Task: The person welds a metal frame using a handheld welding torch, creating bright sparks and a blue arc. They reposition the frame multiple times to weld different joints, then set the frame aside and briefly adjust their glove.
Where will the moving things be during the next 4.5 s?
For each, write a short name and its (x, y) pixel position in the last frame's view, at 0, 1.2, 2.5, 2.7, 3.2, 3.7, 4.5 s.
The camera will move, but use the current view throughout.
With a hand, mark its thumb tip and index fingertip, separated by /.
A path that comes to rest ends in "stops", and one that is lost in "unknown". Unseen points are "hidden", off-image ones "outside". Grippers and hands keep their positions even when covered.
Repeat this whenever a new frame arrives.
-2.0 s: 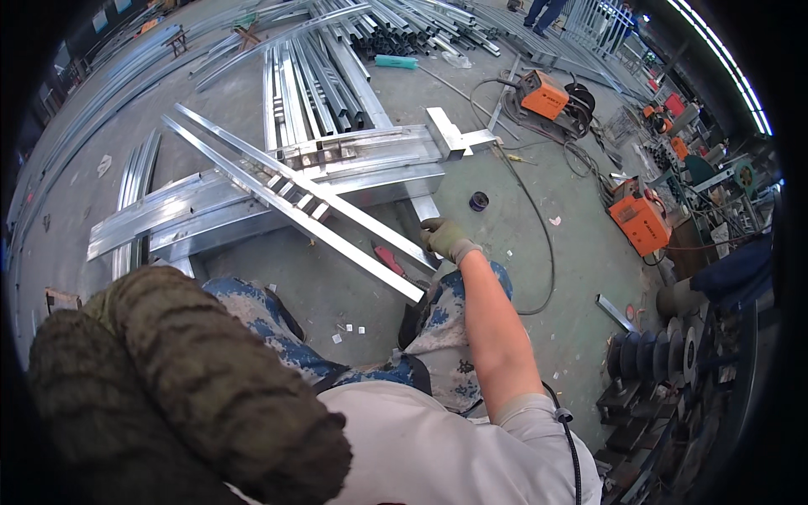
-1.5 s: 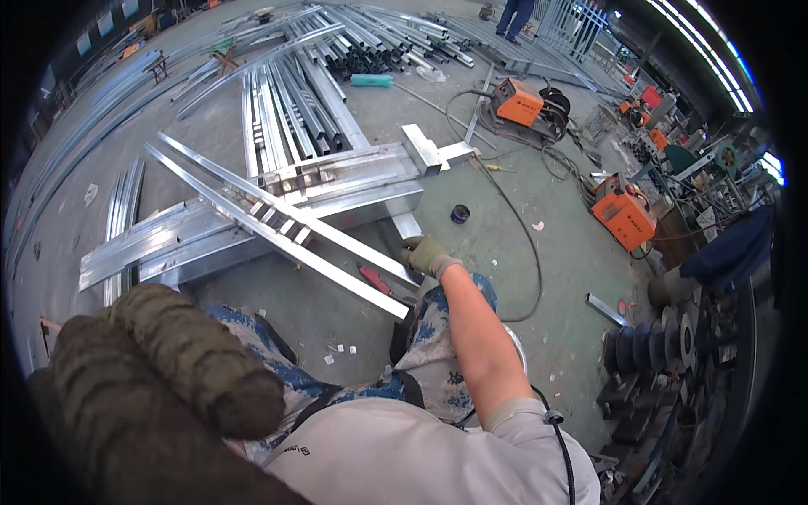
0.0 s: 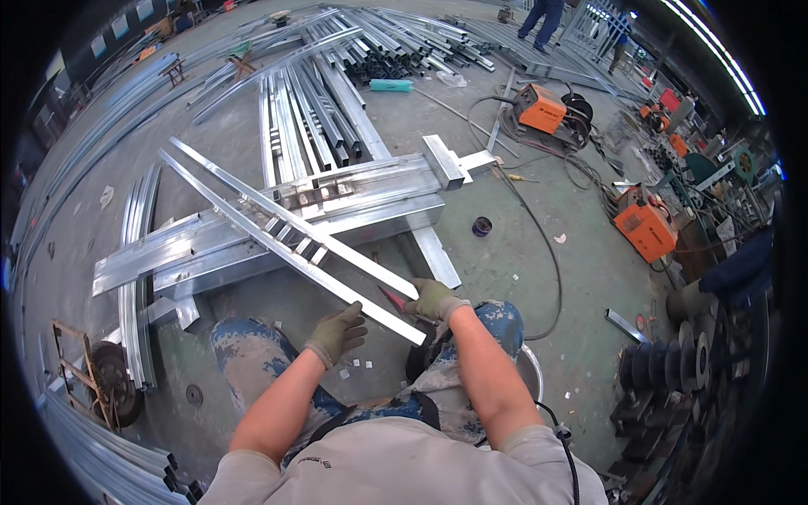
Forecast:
ladder-like welded metal frame: (295, 240) (289, 248) (240, 245) (232, 250) (226, 222) (230, 229) (284, 207)
left hand: (356, 304)/(358, 313) (363, 315)/(363, 319) (272, 328)/(251, 321) (270, 314)/(250, 300) (233, 302)/(236, 293) (282, 296)/(277, 325) (336, 285)/(338, 302)
right hand: (404, 309)/(406, 288) (398, 328)/(404, 315) (278, 373)/(279, 367) (271, 368)/(260, 365) (268, 353)/(255, 353) (297, 320)/(279, 327) (351, 301)/(326, 313)

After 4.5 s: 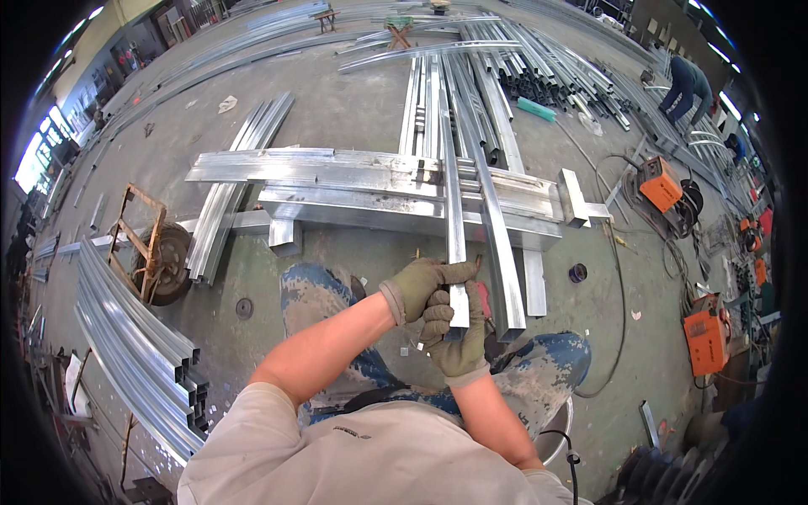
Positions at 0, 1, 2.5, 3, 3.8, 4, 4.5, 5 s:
ladder-like welded metal frame: (468, 174) (477, 159) (471, 104) stops
left hand: (470, 264)/(463, 280) (488, 229)/(488, 239) (431, 111)/(424, 112) (456, 202)/(460, 198) (423, 227)/(422, 232) (414, 226)/(413, 225) (326, 204)/(307, 191) (181, 344)/(157, 357)
right hand: (472, 284)/(447, 285) (503, 281)/(490, 283) (497, 135)/(499, 137) (496, 241)/(496, 237) (503, 281)/(506, 277) (503, 278)/(503, 272) (503, 270)/(504, 265) (506, 271)/(506, 265)

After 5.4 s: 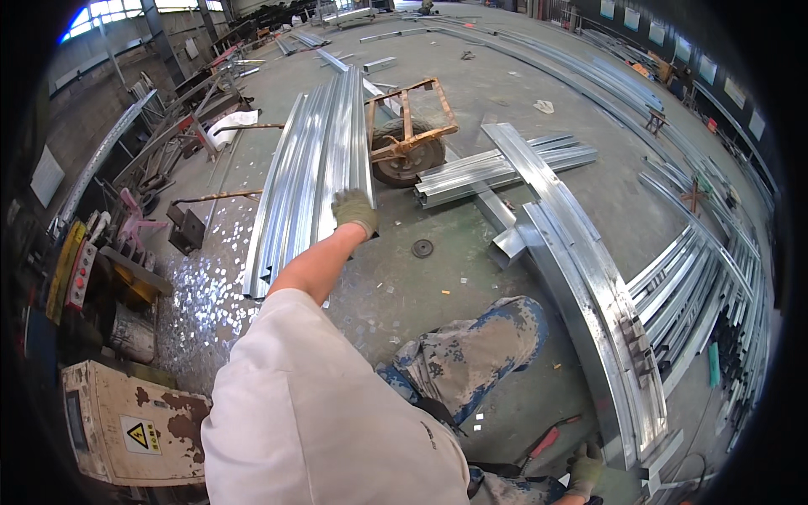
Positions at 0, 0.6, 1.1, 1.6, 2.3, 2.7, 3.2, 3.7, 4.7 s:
olive green work glove: hidden (572, 469) (551, 458) (536, 457) (541, 489) (519, 464) (562, 312) stops
left hand: (381, 212)/(358, 190) (608, 429)/(628, 406) (607, 407)/(605, 407) (601, 396)/(596, 396) (551, 469)/(578, 467) (578, 436)/(572, 441) (586, 276)/(585, 284) stops
right hand: (584, 443)/(587, 440) (595, 439)/(607, 410) (585, 432)/(599, 402) (565, 450)/(589, 416) (565, 475)/(585, 440) (540, 438)/(553, 419) outside/(511, 488) unknown

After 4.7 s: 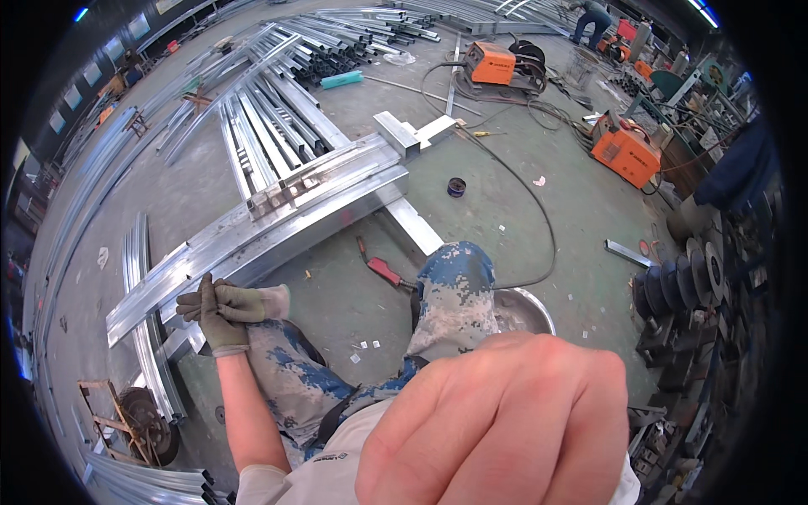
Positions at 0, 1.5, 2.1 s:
right hand: outside outside (404, 309)/(396, 297)

